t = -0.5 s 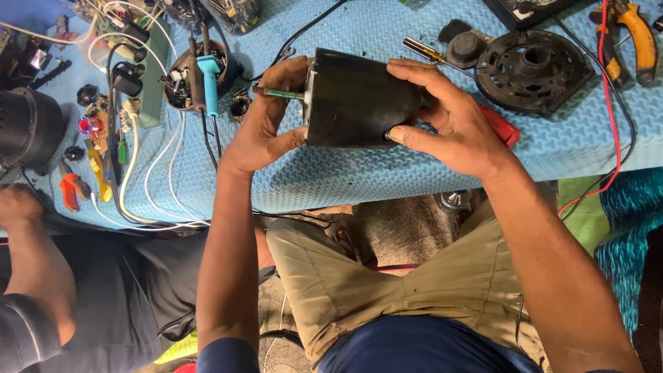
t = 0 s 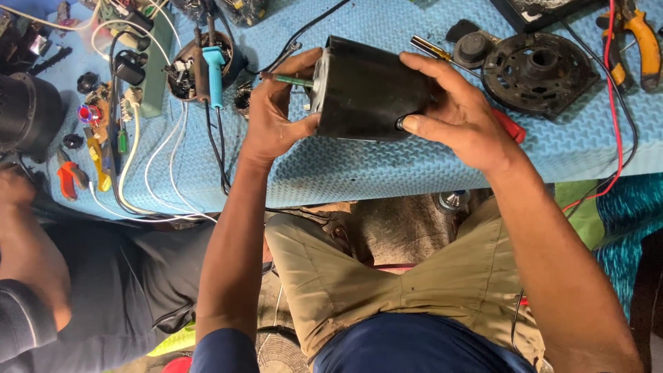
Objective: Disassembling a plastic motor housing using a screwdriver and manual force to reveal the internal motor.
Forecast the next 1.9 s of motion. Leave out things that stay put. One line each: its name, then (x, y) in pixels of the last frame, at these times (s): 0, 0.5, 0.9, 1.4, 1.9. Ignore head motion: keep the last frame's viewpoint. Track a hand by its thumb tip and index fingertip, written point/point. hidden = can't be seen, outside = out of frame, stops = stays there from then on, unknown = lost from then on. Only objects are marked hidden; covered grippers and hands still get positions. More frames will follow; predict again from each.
left hand: (320, 117)/(315, 56) (324, 113)/(312, 41) (325, 115)/(309, 36) (330, 111)/(323, 47) (335, 111)/(323, 44)
right hand: (408, 121)/(402, 60) (412, 112)/(407, 57) (411, 113)/(409, 55) (378, 150)/(408, 37) (380, 140)/(406, 46)

